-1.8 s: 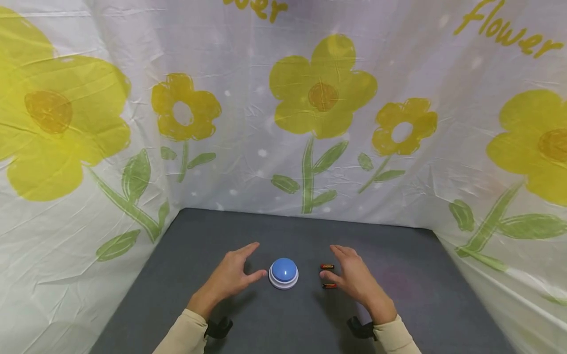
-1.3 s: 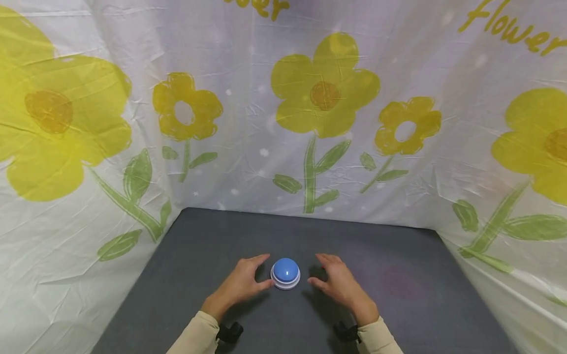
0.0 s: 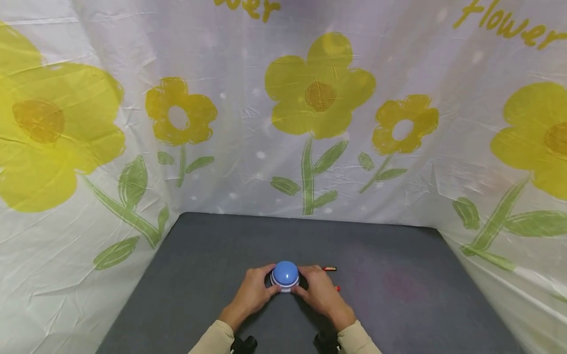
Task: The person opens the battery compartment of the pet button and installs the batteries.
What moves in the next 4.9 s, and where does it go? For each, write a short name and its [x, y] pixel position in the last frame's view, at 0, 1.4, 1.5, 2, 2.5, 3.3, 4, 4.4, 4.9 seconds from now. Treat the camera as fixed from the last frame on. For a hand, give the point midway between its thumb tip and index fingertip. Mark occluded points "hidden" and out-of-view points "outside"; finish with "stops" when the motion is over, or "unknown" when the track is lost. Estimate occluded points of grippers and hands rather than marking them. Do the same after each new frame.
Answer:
blue and white pet button: [285, 275] [289, 253] [288, 255] [285, 252] [285, 253] [286, 269] [286, 281] stops
white battery cover: hidden hidden hidden hidden [285, 245] [286, 260] [286, 274] stops
left hand: [274, 275] [273, 255] [272, 253] [269, 246] [269, 250] [272, 264] [273, 279] stops
right hand: [289, 279] [295, 253] [294, 254] [291, 252] [292, 254] [292, 268] [292, 284] [292, 284] [294, 274]

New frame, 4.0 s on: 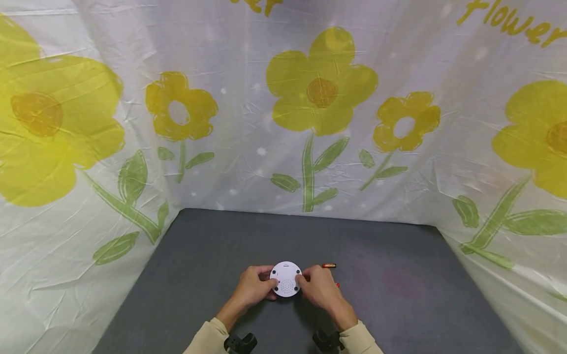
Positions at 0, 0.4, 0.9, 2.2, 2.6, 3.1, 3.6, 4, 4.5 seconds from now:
white battery cover: [286, 270] [286, 271] [285, 272] [282, 272] [283, 271] [283, 271] [288, 266] [311, 252] [345, 253]
right hand: [292, 281] [292, 281] [294, 271] [277, 269] [278, 270] [275, 269] [283, 260] [306, 247] [341, 249]

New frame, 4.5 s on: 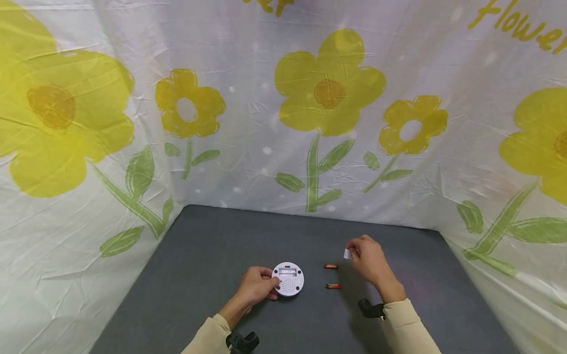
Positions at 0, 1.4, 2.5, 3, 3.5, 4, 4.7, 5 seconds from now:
white battery cover: [348, 254] [371, 281] [374, 284] stops
red and black battery: [330, 266] [330, 266] [330, 266] [330, 266] [330, 267] [328, 259] [315, 245] [305, 248]
right hand: [343, 250] [365, 275] [339, 252] [329, 259] [323, 267] [324, 261] [310, 247] [300, 250]

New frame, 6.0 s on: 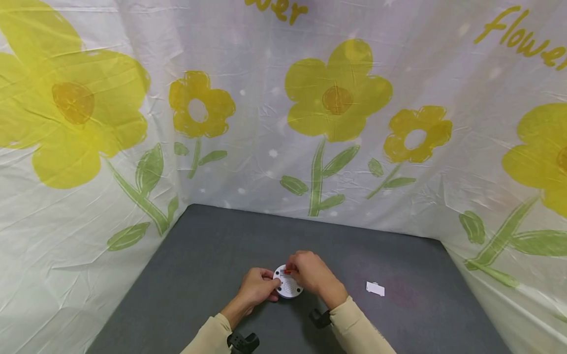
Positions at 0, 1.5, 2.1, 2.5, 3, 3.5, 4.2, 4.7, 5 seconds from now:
right hand: [286, 271] [292, 267] [292, 271] [292, 272] [293, 274] [293, 273] [311, 266] [322, 273] [326, 281]

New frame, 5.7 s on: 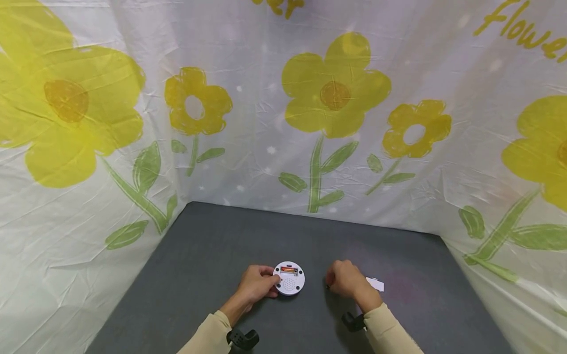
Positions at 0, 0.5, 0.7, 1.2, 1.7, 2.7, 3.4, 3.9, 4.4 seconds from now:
red and black battery: [330, 285] [326, 283] [324, 279] [312, 268] [297, 262] [283, 268] stops
right hand: [327, 284] [323, 281] [320, 278] [307, 269] [293, 263] [278, 267] [280, 270] [279, 265] [281, 262]

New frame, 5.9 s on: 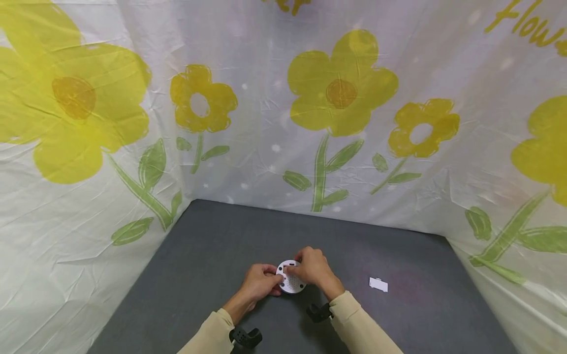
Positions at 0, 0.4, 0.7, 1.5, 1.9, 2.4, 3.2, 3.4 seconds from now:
right hand: [285, 265] [285, 267] [293, 262] [333, 257] [351, 265] [364, 281] [367, 284] [364, 280]

